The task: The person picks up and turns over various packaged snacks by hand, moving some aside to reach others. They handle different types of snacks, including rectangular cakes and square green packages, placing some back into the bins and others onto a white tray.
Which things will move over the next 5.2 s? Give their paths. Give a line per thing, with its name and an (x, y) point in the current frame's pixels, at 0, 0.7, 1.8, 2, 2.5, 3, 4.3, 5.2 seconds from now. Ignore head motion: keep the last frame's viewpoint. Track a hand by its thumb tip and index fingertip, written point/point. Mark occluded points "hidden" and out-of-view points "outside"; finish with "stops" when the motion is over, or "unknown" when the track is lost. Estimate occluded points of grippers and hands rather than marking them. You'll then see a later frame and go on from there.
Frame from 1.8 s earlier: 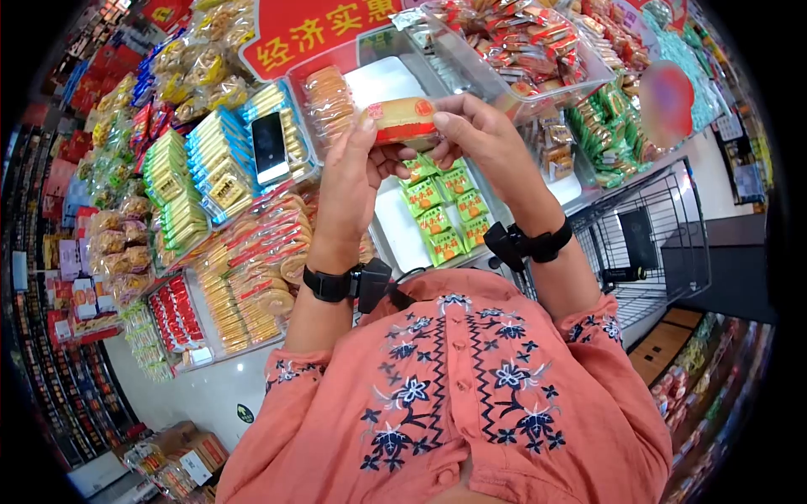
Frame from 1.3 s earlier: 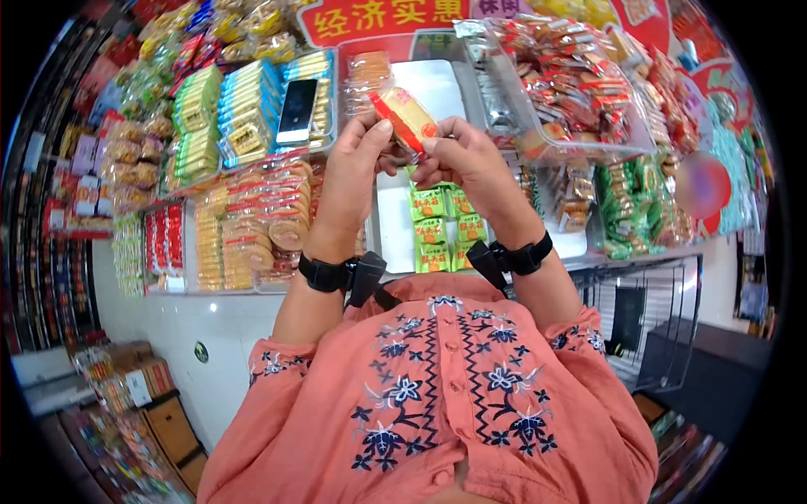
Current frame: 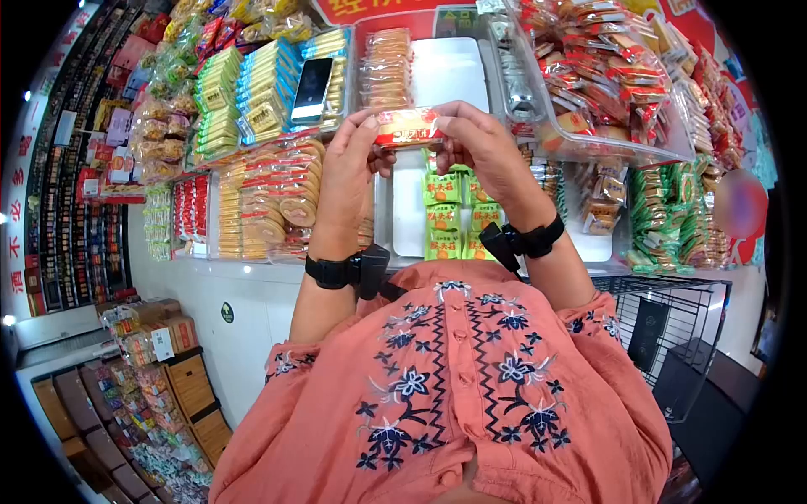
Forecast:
red and yellow wrapped cake: (407, 127) (417, 132) (440, 131) (432, 141) (384, 103) (391, 105) (408, 101) (408, 101)
left hand: (369, 121)/(382, 116) (380, 122)/(391, 121) (416, 121)/(419, 122) (419, 146)/(421, 140) (373, 106)/(374, 94) (376, 109)/(376, 99) (430, 152)/(429, 140) (441, 143)/(444, 134)
right hand: (445, 120)/(429, 121) (454, 121)/(433, 123) (469, 124)/(451, 121) (454, 135)/(441, 132) (455, 132)/(449, 123) (460, 135)/(453, 128) (635, 65)/(650, 46) (727, 109)/(724, 100)

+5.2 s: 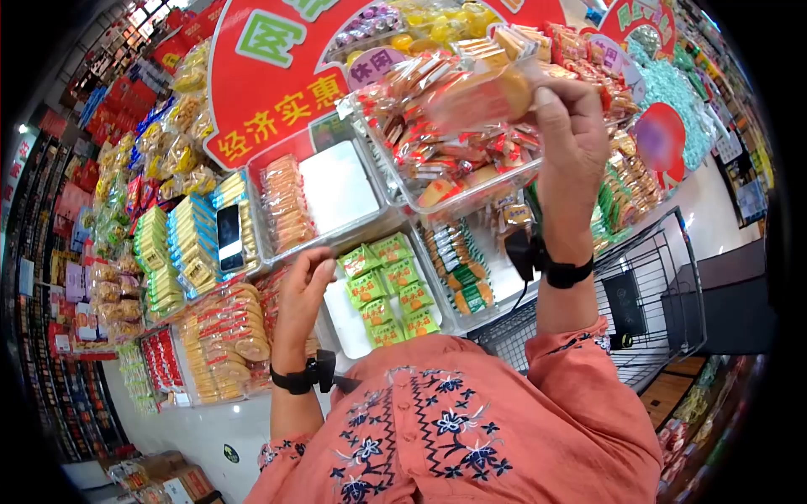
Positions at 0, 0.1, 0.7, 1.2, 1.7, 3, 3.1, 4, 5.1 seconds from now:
red and yellow wrapped cake: (479, 101) (428, 157) (304, 237) (316, 239) (327, 246) (313, 195) (311, 195) (314, 205) (295, 227)
left hand: (330, 264)/(332, 254) (324, 255)/(334, 247) (289, 258)/(287, 243) (312, 270)/(311, 255) (295, 259)/(294, 247) (291, 243)/(286, 230) (289, 244)/(286, 232) (294, 237)/(296, 219) (282, 233)/(283, 224)
right hand: (545, 94)/(541, 85) (484, 120)/(473, 117) (347, 213)/(334, 220) (344, 229)/(328, 227) (341, 226)/(336, 230) (318, 192)/(322, 197) (315, 191)/(319, 196) (318, 199)/(328, 197) (307, 231)/(308, 229)

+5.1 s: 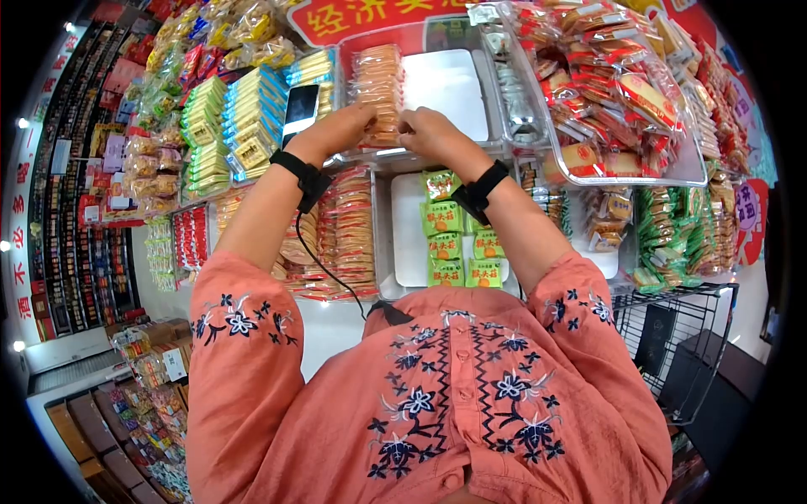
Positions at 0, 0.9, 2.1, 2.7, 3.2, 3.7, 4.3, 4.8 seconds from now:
left hand: (368, 130)/(372, 120) (368, 140)/(364, 139) (381, 126)/(373, 106) (395, 113)/(396, 91) (427, 70)/(426, 52) (407, 67)/(400, 63) (405, 70)/(400, 66) (443, 62)/(434, 49)

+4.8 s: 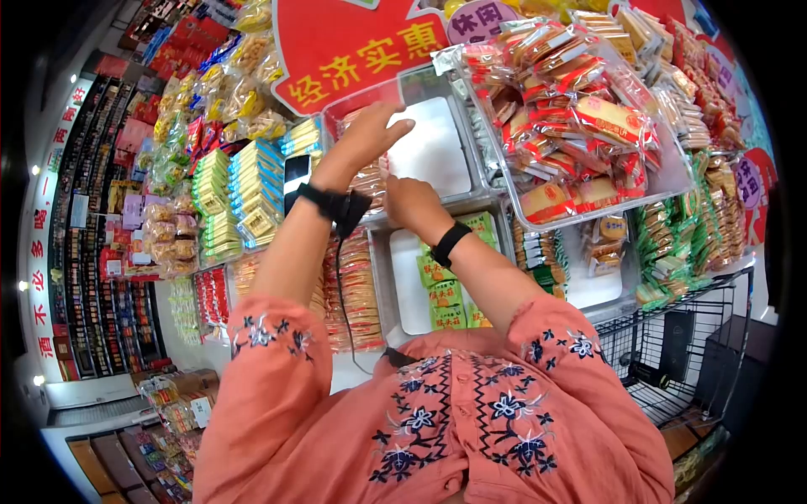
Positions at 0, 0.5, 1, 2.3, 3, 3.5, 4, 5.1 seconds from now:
red and yellow wrapped cake: (612, 121) (612, 121) (612, 121) (612, 121) (611, 119) (604, 166) (436, 257) (421, 252)
left hand: (409, 125)/(402, 111) outside/(115, 492) unknown
right hand: (391, 197)/(394, 193) (390, 204)/(386, 191) (439, 261)/(436, 248) (517, 258)/(514, 249) (627, 154)/(652, 120) (622, 207)/(646, 149) (456, 291)/(466, 223) (453, 261)/(448, 229)

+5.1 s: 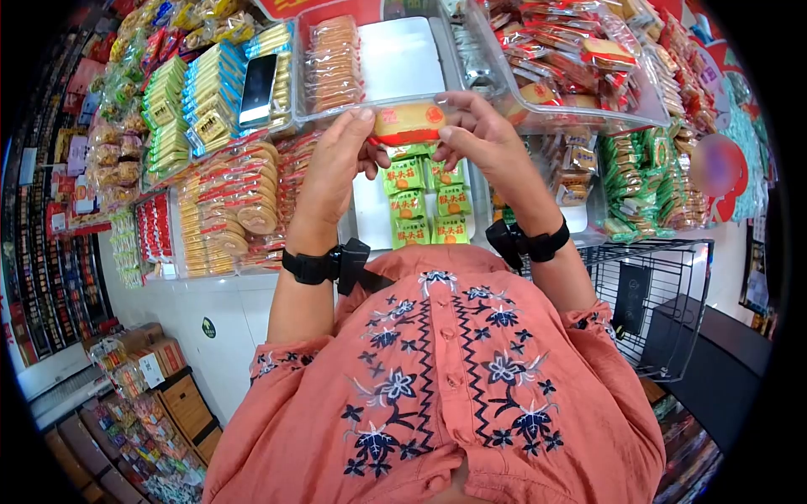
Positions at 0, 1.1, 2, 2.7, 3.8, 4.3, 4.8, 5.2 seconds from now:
red and yellow wrapped cake: (407, 123) (402, 130) (405, 170) stops
red and yellow wrapped cake: (608, 53) (608, 53) (608, 53) (608, 53) (594, 48) (610, 38) (469, 84) (418, 113)
left hand: (366, 113)/(386, 118) (376, 140)/(380, 118) (392, 160)/(381, 167) (390, 94)/(388, 96) (443, 121)/(443, 121) (433, 116)/(435, 118) (381, 82)/(423, 109) (369, 105)/(382, 86)
right hand: (446, 130)/(438, 105) (442, 142)/(427, 128) (423, 166)/(431, 168) (547, 111)/(538, 111) (611, 71)/(623, 38) (636, 57)/(636, 54) (520, 82)/(498, 79) (479, 117)/(444, 80)

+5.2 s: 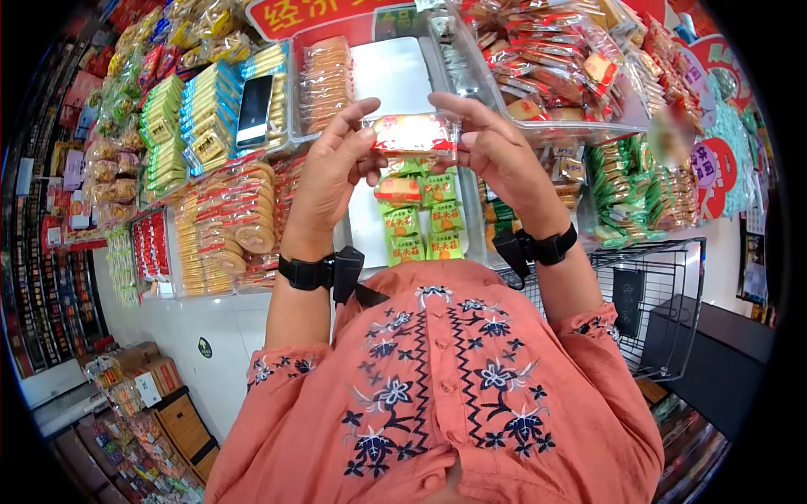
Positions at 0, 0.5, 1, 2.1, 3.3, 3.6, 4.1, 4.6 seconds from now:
red and yellow wrapped cake: (411, 134) (404, 132) (398, 155) (403, 185) stops
red and yellow wrapped cake: (599, 71) (599, 71) (599, 71) (599, 71) (629, 69) (525, 106) (411, 141) (397, 149)
left hand: (366, 127)/(377, 108) (370, 130)/(369, 105) (376, 154)/(374, 138) (367, 165)/(358, 151) (391, 154)/(391, 142) (405, 137)/(413, 122) (366, 143)/(378, 127) (353, 138)/(379, 151)
right hand: (469, 136)/(435, 101) (444, 132)/(426, 116) (425, 155)/(419, 144) (431, 186)/(432, 172) (642, 71)/(638, 61) (565, 100)/(553, 81) (445, 130)/(445, 115) (430, 140)/(427, 154)

